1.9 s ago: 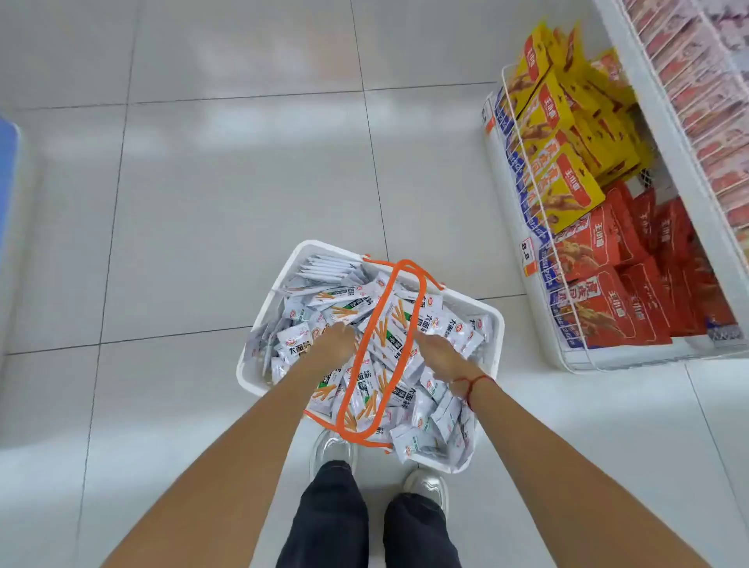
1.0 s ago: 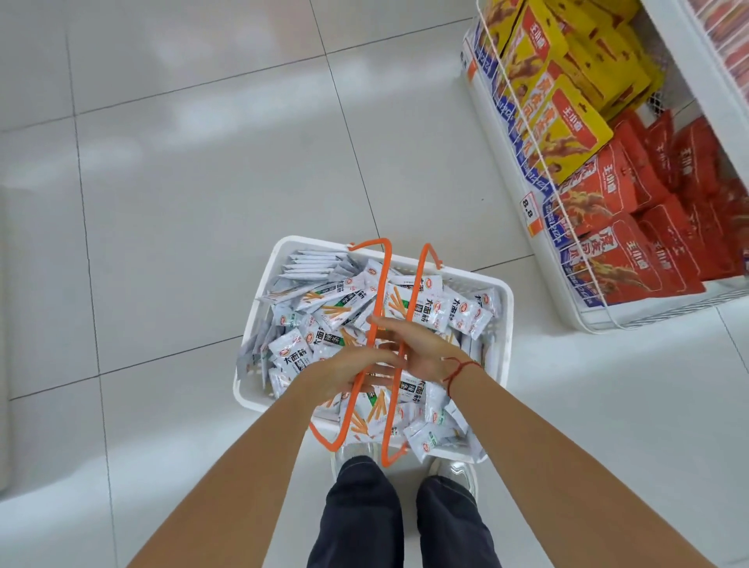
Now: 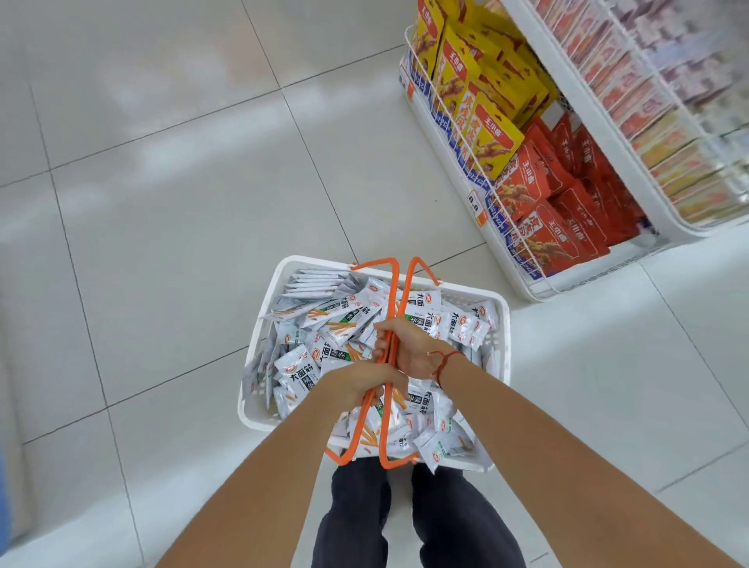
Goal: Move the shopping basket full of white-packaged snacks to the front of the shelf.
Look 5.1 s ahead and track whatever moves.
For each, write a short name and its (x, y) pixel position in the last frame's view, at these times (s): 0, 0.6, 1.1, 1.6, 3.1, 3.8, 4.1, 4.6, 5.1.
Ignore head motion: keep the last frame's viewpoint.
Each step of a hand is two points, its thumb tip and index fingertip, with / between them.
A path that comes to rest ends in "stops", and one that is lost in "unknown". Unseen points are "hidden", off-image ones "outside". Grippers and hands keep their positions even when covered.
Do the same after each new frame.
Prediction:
white shopping basket with orange handles: (377, 361) (590, 479) outside outside outside outside outside outside outside
left hand: (405, 398)/(392, 381) outside outside outside outside outside outside outside outside
right hand: (375, 330)/(386, 336) (661, 431)/(743, 466) outside outside outside outside outside outside outside

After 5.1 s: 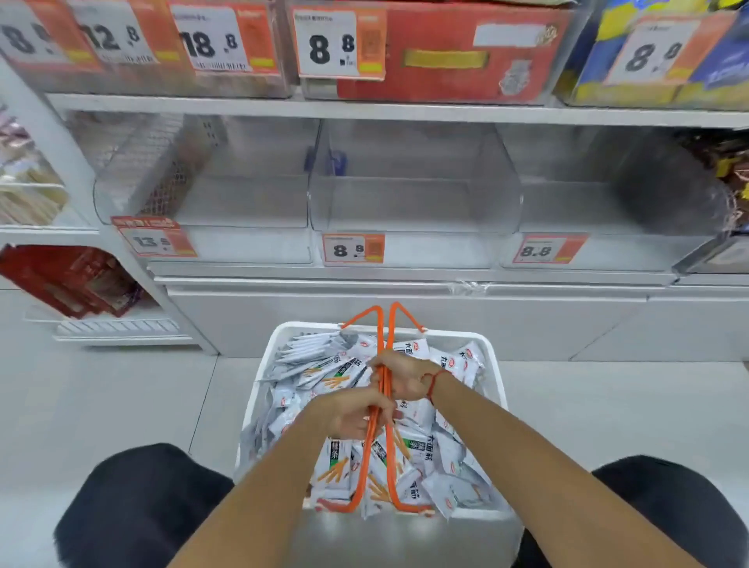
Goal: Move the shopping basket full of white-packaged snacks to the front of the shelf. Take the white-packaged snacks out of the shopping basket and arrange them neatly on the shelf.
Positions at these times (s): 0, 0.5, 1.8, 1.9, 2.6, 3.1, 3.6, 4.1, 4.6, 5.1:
white shopping basket with orange handles: (379, 419) (379, 429) (401, 424) (406, 425) (405, 418) stops
white snack packet: hidden hidden (368, 372) (368, 372) (368, 372) (368, 372) (368, 372) (368, 372) (368, 368) (390, 339)
left hand: (390, 426)/(394, 412) (383, 414)/(394, 405) (286, 388)/(294, 350) (289, 385)/(297, 353) (278, 396)/(280, 369) (322, 387)/(326, 364) (300, 359)/(314, 346) (353, 365)/(356, 353) (330, 334)/(337, 326) (354, 325)/(358, 331)
right hand: (369, 369)/(378, 368) (372, 365)/(374, 371) (467, 356)/(464, 353) (475, 355)/(469, 352) (532, 378)/(528, 365) (522, 410)/(508, 390) (421, 358)/(404, 350) (397, 355)/(386, 347) (375, 365)/(390, 374) (402, 336)/(394, 328)

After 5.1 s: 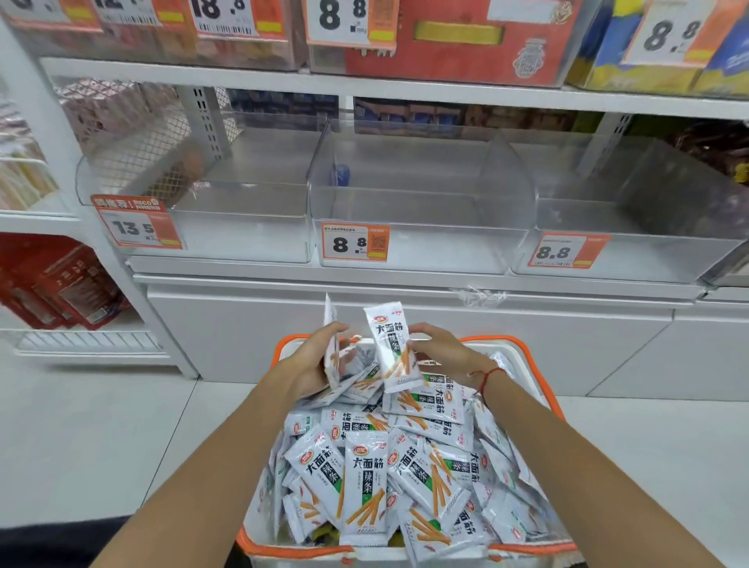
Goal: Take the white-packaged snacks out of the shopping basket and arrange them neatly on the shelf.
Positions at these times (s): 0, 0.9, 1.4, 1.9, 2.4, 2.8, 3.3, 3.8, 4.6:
white snack packet: (331, 342) (346, 344) hidden hidden hidden hidden hidden hidden hidden
white snack packet: (393, 347) (362, 341) (356, 348) (376, 347) hidden hidden hidden hidden hidden
white snack packet: (425, 399) (425, 399) (416, 392) (387, 378) (363, 363) (358, 360) (361, 347) hidden hidden
white snack packet: hidden (435, 423) (435, 423) (435, 423) (435, 423) (427, 416) (396, 374) (322, 307) (192, 140)
left hand: (353, 329)/(356, 338) (362, 341)/(359, 341) (355, 350)/(351, 346) (374, 354)/(381, 362) (371, 360)/(373, 364) (358, 347)/(363, 359) (369, 336)/(361, 342) (334, 300)/(346, 312) (199, 151)/(219, 145)
right hand: (406, 346)/(397, 336) (424, 352)/(418, 344) (434, 400)/(421, 379) (393, 361)/(397, 326) (414, 349)/(416, 335) (438, 422)/(431, 400) (396, 356)/(383, 335) (328, 284)/(328, 237) (217, 155)/(211, 164)

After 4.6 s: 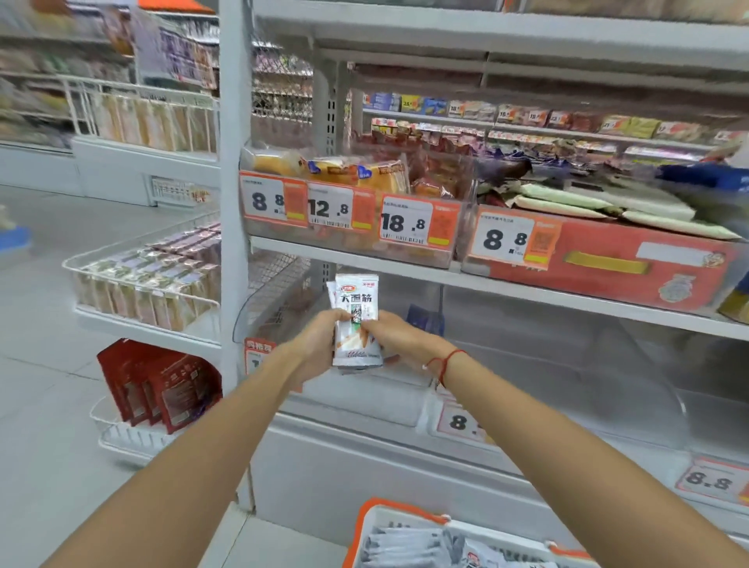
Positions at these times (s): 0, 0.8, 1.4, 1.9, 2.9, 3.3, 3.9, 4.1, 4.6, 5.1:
white snack packet: (357, 320) (323, 308) (314, 295) stops
white snack packet: hidden hidden hidden hidden outside outside outside outside (480, 533) (461, 546)
left hand: (352, 320)/(369, 318) (317, 322)/(322, 315) (309, 309)/(304, 302) (303, 300)/(311, 285) (369, 387)/(378, 389) (393, 523)/(408, 513) (420, 563)/(428, 545) (428, 551)/(429, 561) (483, 541)/(484, 529) (465, 532)/(462, 527)
right hand: (367, 326)/(355, 328) (325, 313)/(338, 304) (307, 308)/(326, 294) (315, 304)/(321, 294) (407, 416)/(406, 421) (480, 563)/outside outside outside outside/(526, 566) outside

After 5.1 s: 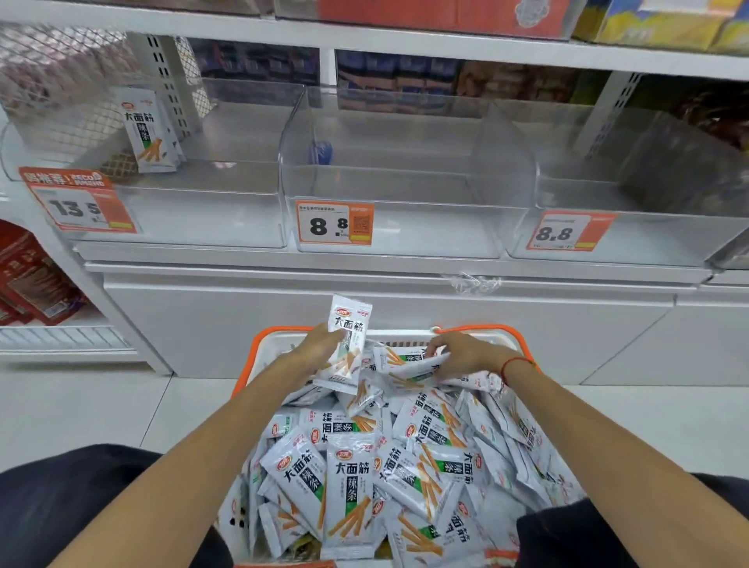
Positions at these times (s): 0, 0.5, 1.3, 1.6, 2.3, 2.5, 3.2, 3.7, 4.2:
white snack packet: (344, 342) (351, 328) hidden hidden hidden hidden hidden hidden hidden
white snack packet: (413, 364) (370, 340) (310, 341) (320, 344) hidden hidden hidden hidden hidden
white snack packet: hidden hidden (383, 381) (389, 324) (334, 341) (336, 341) (333, 343) hidden hidden
white snack packet: hidden (429, 418) (429, 418) (429, 418) (429, 418) (429, 422) (419, 373) (330, 305) (245, 238)
left hand: (344, 329)/(347, 329) (353, 326)/(362, 343) (306, 330)/(312, 337) (314, 332)/(322, 341) (338, 334)/(344, 336) (340, 333)/(348, 336) (334, 337)/(344, 337) (312, 295)/(344, 302) (239, 242)/(262, 234)
right hand: (436, 378)/(426, 362) (380, 329)/(390, 302) (376, 387)/(379, 379) (400, 340)/(389, 328) (389, 345)/(387, 349) (429, 419)/(429, 410) (412, 366)/(402, 359) (325, 287)/(337, 277) (245, 230)/(242, 240)

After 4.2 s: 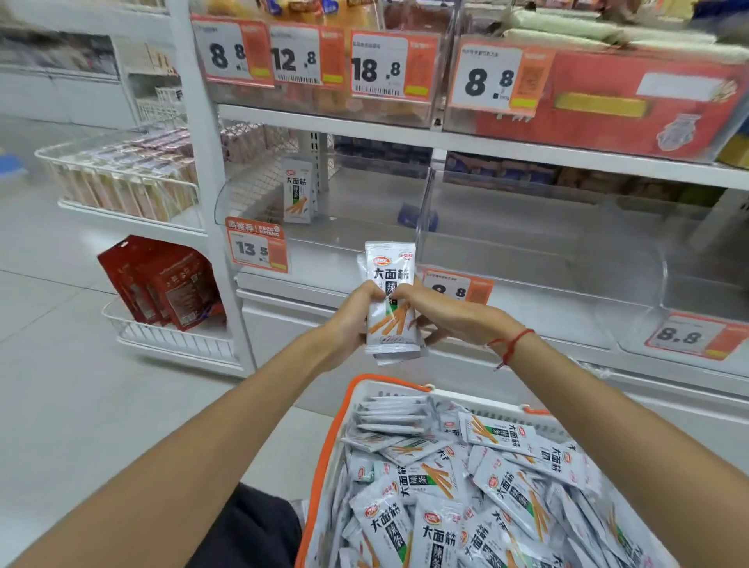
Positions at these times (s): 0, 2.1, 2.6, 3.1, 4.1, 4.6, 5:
white snack packet: (391, 297) (287, 200) stops
left hand: (379, 298)/(398, 294) (270, 193)/(270, 190) (282, 205)/(288, 205) (275, 195)/(290, 192) (383, 367)/(388, 361) (427, 455)/(411, 449) (421, 444)/(428, 435)
right hand: (391, 291)/(383, 296) (292, 213)/(300, 204) (294, 218)/(300, 201) (296, 220)/(300, 214) (422, 383)/(417, 385) (507, 478)/(507, 453) (511, 504)/(514, 468)

